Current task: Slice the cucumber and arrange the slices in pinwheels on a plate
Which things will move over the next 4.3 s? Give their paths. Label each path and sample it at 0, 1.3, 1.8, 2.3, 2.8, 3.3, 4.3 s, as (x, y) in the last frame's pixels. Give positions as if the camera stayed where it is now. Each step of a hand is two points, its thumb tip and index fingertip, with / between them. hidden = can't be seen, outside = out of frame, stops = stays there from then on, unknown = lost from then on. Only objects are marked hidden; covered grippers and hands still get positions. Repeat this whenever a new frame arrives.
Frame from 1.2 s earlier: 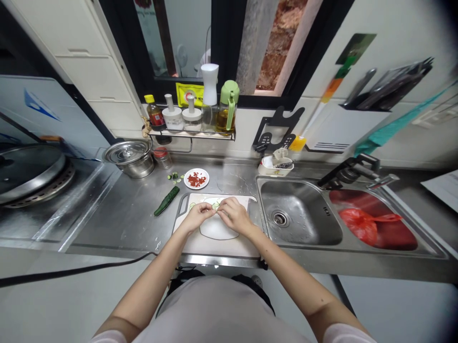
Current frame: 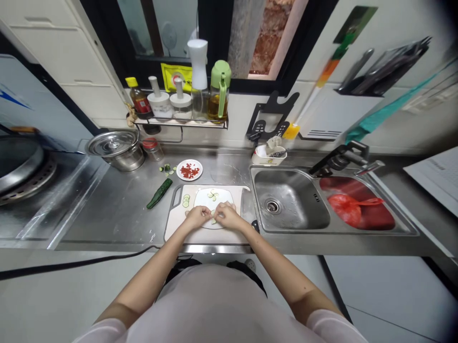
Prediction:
thin cucumber slice: (185, 204) (185, 204) (185, 204) (185, 204) (185, 204) (185, 204) (196, 195)
right hand: (215, 215)/(215, 219) (214, 224)/(211, 223) (214, 223)/(212, 224) (214, 222)/(212, 223) (216, 214)/(214, 217) (227, 212)/(225, 213) (219, 203)/(215, 201)

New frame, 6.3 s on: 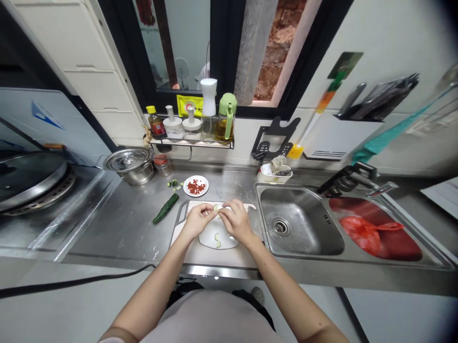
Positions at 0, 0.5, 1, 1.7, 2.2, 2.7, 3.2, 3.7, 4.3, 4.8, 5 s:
thin cucumber slice: (217, 210) (215, 209) (215, 210) (213, 213) (215, 227) (215, 236) stops
left hand: (218, 211)/(215, 212) (216, 212)/(214, 212) (215, 213)/(213, 214) (216, 217)/(214, 208) (212, 229)/(212, 228) (212, 237)/(214, 238) stops
right hand: (221, 213)/(217, 212) (219, 213)/(218, 216) (218, 213)/(217, 218) (217, 216)/(218, 218) (219, 226)/(218, 227) (219, 235)/(217, 236) (219, 235)/(217, 237) (218, 236)/(219, 236) (222, 235)/(223, 235) stops

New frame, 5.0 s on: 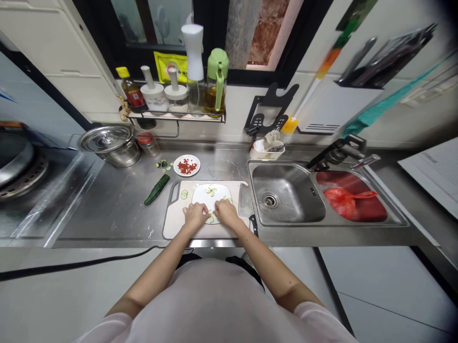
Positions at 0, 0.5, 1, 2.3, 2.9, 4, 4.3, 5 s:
thin cucumber slice: (184, 195) (184, 195) (184, 195) (184, 195) (184, 196) (200, 196) stops
left hand: (209, 214)/(207, 214) (210, 214)/(206, 214) (209, 214)/(206, 214) (183, 196)/(180, 192) (183, 197)/(183, 195) (200, 195)/(198, 191) (200, 197)/(200, 192) (198, 189)/(201, 198)
right hand: (215, 211)/(216, 210) (213, 209)/(215, 208) (215, 204)/(217, 205) (229, 203)/(228, 206) (227, 203)/(226, 206) (202, 194)/(202, 197) stops

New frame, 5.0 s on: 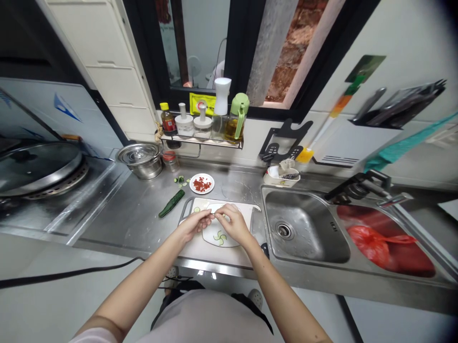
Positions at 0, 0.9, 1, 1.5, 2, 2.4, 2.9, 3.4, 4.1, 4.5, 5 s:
thin cucumber slice: (197, 210) hidden hidden hidden hidden hidden hidden hidden (197, 208) (197, 208) (211, 207)
left hand: (212, 208)/(213, 217) (213, 215)/(209, 217) (212, 217)/(208, 219) (207, 218)/(206, 219) (207, 218)/(206, 214) (207, 217)/(207, 214) (207, 217)/(207, 214) (204, 214)/(204, 211) (197, 210)/(194, 208) (197, 209)/(197, 207) (211, 208)/(206, 202)
right hand: (217, 214)/(214, 217) (213, 217)/(212, 220) (213, 219)/(212, 222) (211, 219)/(211, 222) (213, 220)/(211, 220) (212, 221)/(210, 220) (212, 221)/(210, 221) (213, 220)/(212, 220) (222, 221)/(219, 221) (223, 220)/(220, 221) (218, 206)/(216, 203)

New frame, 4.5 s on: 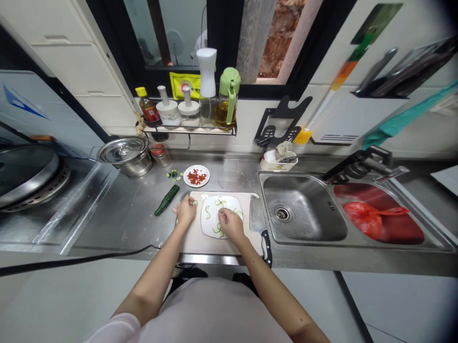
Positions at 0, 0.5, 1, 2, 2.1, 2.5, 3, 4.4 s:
thin cucumber slice: (194, 203) (206, 203) (212, 198) (214, 198) (213, 198) (212, 198) (209, 197) (207, 209)
left hand: (194, 204)/(193, 201) (207, 203)/(201, 197) (208, 192)/(209, 202) (215, 198)/(212, 200) (215, 199)/(212, 199) (214, 200)/(211, 200) (210, 199)/(208, 199) (203, 212)/(202, 211)
right hand: (222, 213)/(218, 214) (215, 200)/(213, 197) (216, 195)/(215, 197) (216, 200)/(215, 204) (216, 201)/(215, 204) (216, 201)/(215, 205) (212, 199)/(212, 204) (210, 209)/(210, 210)

